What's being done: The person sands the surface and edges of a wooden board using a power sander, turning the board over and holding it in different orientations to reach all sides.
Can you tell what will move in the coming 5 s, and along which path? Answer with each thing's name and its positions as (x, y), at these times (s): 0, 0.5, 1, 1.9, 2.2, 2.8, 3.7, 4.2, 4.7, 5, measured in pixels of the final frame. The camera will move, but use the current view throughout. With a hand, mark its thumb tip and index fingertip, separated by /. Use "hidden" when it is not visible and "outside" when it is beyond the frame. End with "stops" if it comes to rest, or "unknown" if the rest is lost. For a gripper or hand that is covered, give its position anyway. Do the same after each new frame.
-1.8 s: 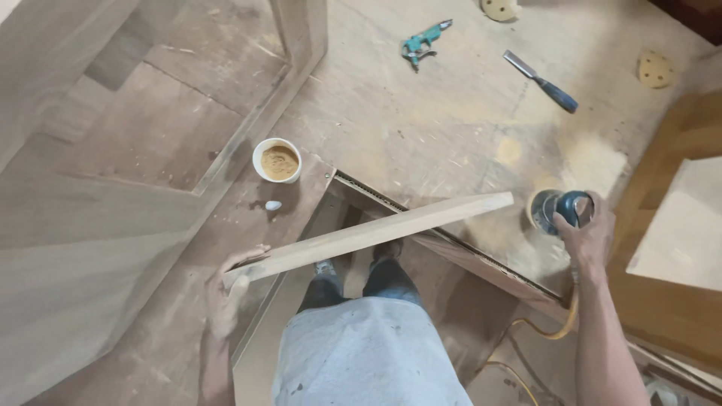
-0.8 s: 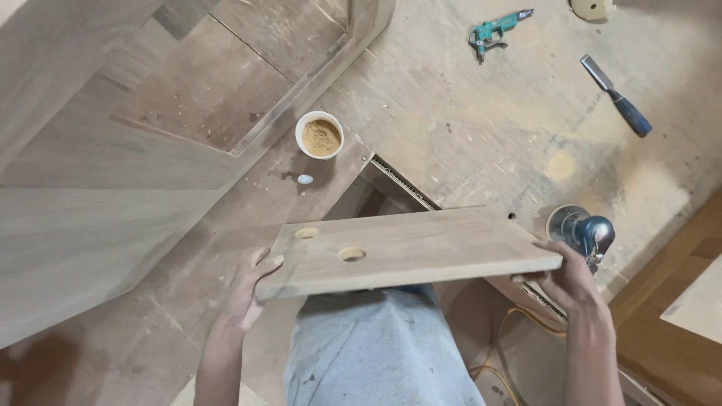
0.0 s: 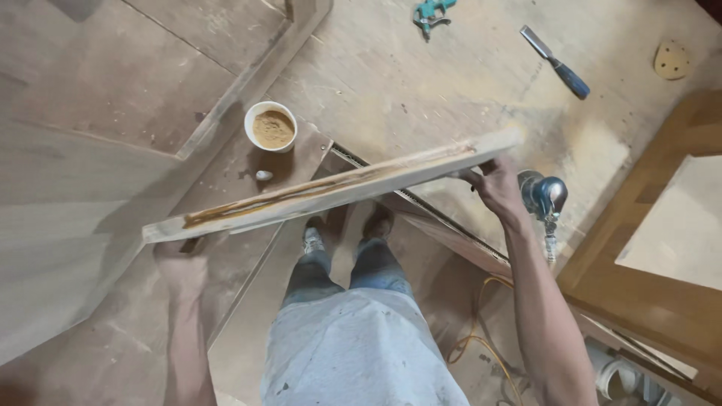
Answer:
wooden board with two holes: (333, 189) (352, 212) (352, 216) stops
blue orbital power sander: (541, 194) (541, 194) (541, 194) (543, 196) (557, 200) (576, 256) hidden hidden (500, 273) (522, 264)
cream sanding disc with holes: hidden hidden hidden hidden (520, 197) (530, 246) (524, 104) stops
tan sanding disc with holes: outside outside outside outside outside outside outside outside (560, 56) (591, 224)
left hand: (227, 234)/(204, 221) (248, 246)/(230, 239) (264, 256)/(230, 222) (438, 266)/(431, 254) (549, 239)/(532, 231) (579, 275)/(574, 272) (514, 18)/(500, 9) outside (561, 28)/(550, 21) (590, 192)/(614, 198)
right hand: (451, 177)/(458, 150) (446, 191)/(452, 175) (446, 200)/(459, 166) (538, 195)/(563, 183) (555, 197)/(582, 183) (609, 246)/(590, 237) unknown

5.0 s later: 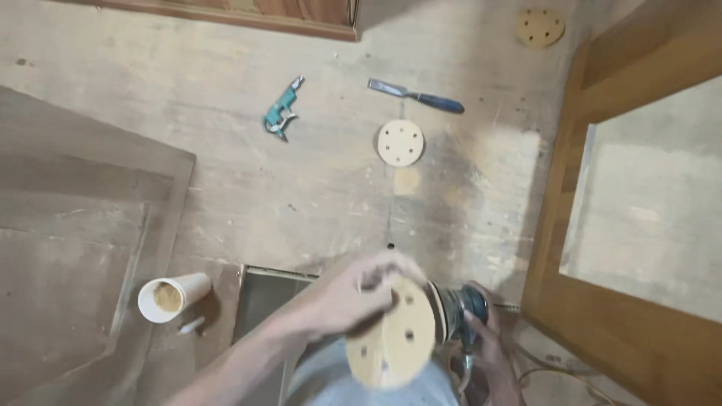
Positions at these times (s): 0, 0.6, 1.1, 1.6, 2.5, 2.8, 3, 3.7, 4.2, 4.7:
blue orbital power sander: (458, 312) (454, 325) (451, 348) (401, 372) (388, 401) outside outside (266, 357) (259, 352) outside
tan sanding disc with holes: (390, 334) outside outside (356, 379) (351, 398) (343, 382) (317, 386) hidden hidden hidden
left hand: (384, 296)/(416, 288) outside (323, 384)/(368, 367) (346, 346)/(389, 325) (343, 370)/(385, 344) (331, 386)/(362, 377) (301, 394)/(335, 400) outside outside outside
right hand: (465, 316)/(469, 288) (470, 330)/(465, 295) (454, 367)/(463, 317) (398, 391)/(415, 344) outside/(395, 382) outside outside (269, 368)/(270, 319) (263, 361)/(262, 319) outside/(187, 385)

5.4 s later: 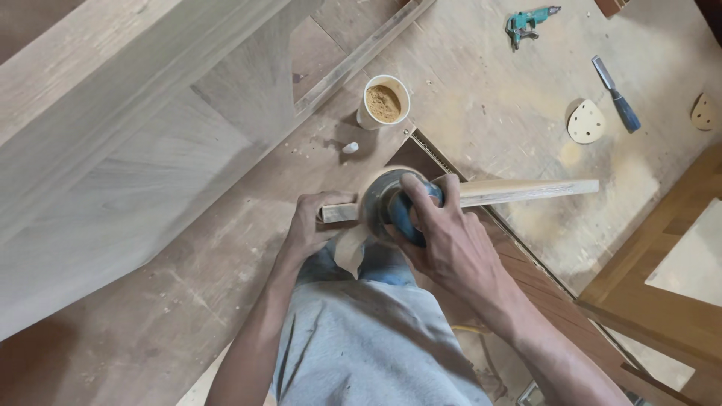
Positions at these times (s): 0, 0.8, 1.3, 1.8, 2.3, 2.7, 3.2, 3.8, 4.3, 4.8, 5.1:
wooden board with two holes: (465, 194) (449, 202) (430, 202) (462, 195) (445, 197) (416, 201) (460, 193) (415, 202) (441, 201) (407, 201) (439, 200)
blue orbital power sander: (400, 208) (379, 212) (489, 199) (409, 208) (354, 211) (478, 199) (434, 203) (493, 197) (562, 191) (503, 200) (609, 197)
left hand: (361, 225)/(359, 204) (335, 220)/(324, 224) (370, 223)/(368, 205) (369, 224)/(363, 207) (342, 224)/(336, 222) (373, 226)/(370, 205) (367, 224)/(363, 208) (372, 227)/(369, 207) (375, 227)/(368, 206) (364, 223)/(371, 201) (368, 224)/(369, 200)
right hand: (397, 239)/(401, 182) (367, 247)/(367, 200) (477, 223)/(497, 175) (407, 251)/(412, 190) (358, 260)/(346, 185) (465, 236)/(486, 177) (411, 236)/(423, 181) (475, 212)/(491, 177) (551, 196)/(575, 171) (491, 211)/(497, 180) (608, 189)/(624, 175)

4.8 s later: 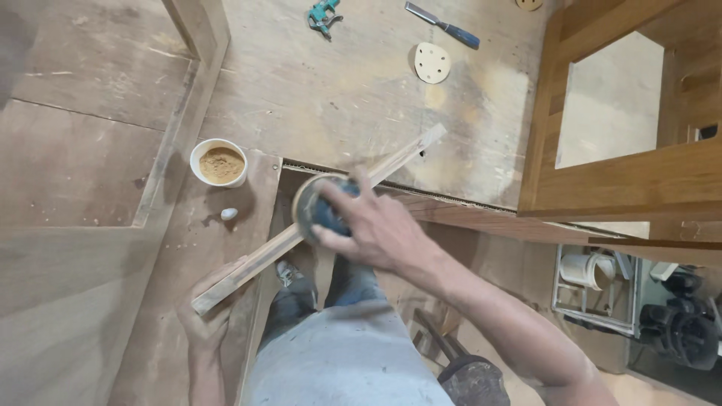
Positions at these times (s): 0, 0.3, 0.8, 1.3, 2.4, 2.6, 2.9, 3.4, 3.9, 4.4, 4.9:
wooden board with two holes: (293, 235) (321, 216) (344, 201) (322, 218) (324, 216) (323, 219) (323, 218) (320, 220) (323, 216) (340, 208) (323, 217)
blue orbital power sander: (327, 210) (426, 146) (311, 235) (431, 143) (450, 132) (449, 132) (385, 182) (403, 165) (451, 126) (323, 225) (456, 133)
right hand: (314, 230)/(317, 191) (416, 142)/(430, 119) (291, 266)/(296, 227) (416, 135)/(427, 116) (433, 136)/(453, 104) (436, 135)/(454, 101) (386, 206)/(381, 157) (395, 189)/(399, 142) (439, 131)/(457, 95) (344, 252)/(315, 210) (441, 147)/(459, 107)

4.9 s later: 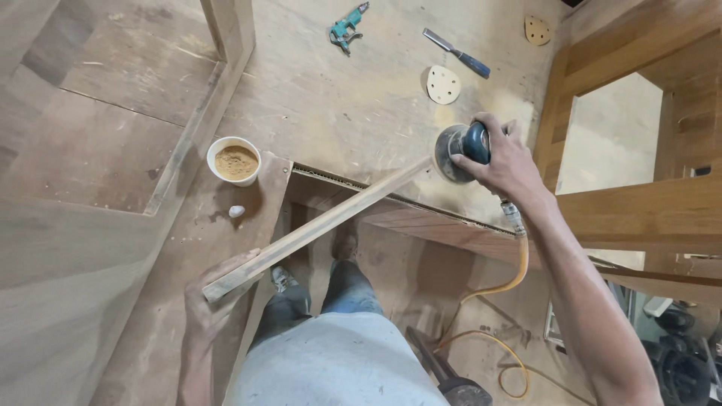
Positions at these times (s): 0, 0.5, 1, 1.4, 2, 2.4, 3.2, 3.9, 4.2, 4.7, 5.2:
wooden board with two holes: (329, 220) (322, 222) (325, 219) (325, 219) (345, 210) (332, 214) (335, 213) (339, 200) (340, 219) (364, 243) (387, 155)
blue orbital power sander: (464, 149) (424, 174) (412, 175) (395, 181) (290, 242) (509, 132) (495, 171) stops
left hand: (255, 284)/(250, 257) (257, 282)/(253, 261) (259, 279)/(253, 258) (254, 276)/(246, 258) (256, 284)/(253, 271) (262, 274)/(256, 253) (216, 273)/(207, 253) (202, 263)/(214, 248) (197, 296)/(211, 278) (276, 287)/(273, 276) (315, 143)/(302, 139)
right hand: (449, 161)/(468, 126) (413, 196)/(422, 152) (402, 195)/(409, 152) (381, 213)/(392, 161) (288, 283)/(269, 225) (499, 131)/(522, 106) (498, 171)/(518, 151) (439, 130)/(436, 135) (460, 149)/(439, 153) (469, 209)/(461, 201) (481, 177)/(481, 168)

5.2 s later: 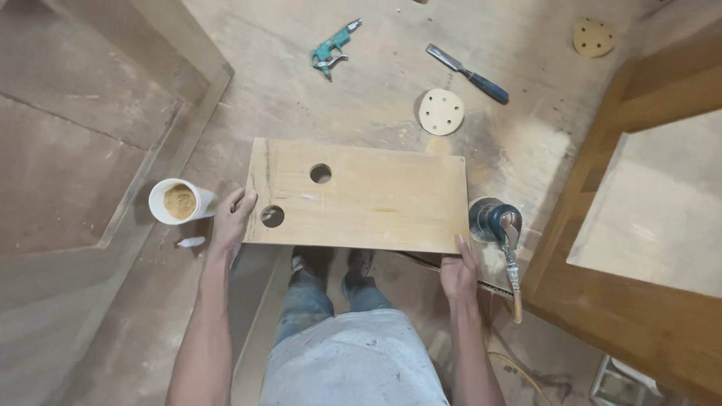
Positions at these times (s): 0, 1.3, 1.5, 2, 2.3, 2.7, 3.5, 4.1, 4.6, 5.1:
wooden board with two holes: (359, 196) (373, 185) (370, 187) (378, 183) stops
blue orbital power sander: (495, 221) (497, 224) (532, 225) (522, 265) (510, 282) (502, 305) (487, 312) (468, 271) (417, 256) (412, 260)
cream sanding disc with holes: (441, 112) (441, 112) (441, 112) (441, 112) (441, 112) (441, 112) (405, 236) (372, 258) (390, 244) (387, 249)
tan sanding disc with holes: hidden hidden hidden (511, 254) (496, 261) (392, 91) (371, 82) stops
left hand: (256, 191)/(253, 182) (278, 153)/(273, 151) (273, 158)/(277, 162) (493, 277)/(481, 265) (492, 292)/(482, 294) (384, 98)/(381, 111) (401, 240)/(393, 235) (374, 244)/(399, 234) (389, 215)/(415, 213) (391, 218)/(421, 219)
right hand: (456, 237)/(463, 223) (493, 233)/(519, 206) (525, 229)/(558, 214) (551, 254)/(534, 245) (529, 266)/(522, 251) (531, 306)/(519, 286) (514, 308)/(516, 287) (475, 265)/(487, 246) (415, 259)/(440, 230) (411, 263)/(433, 236)

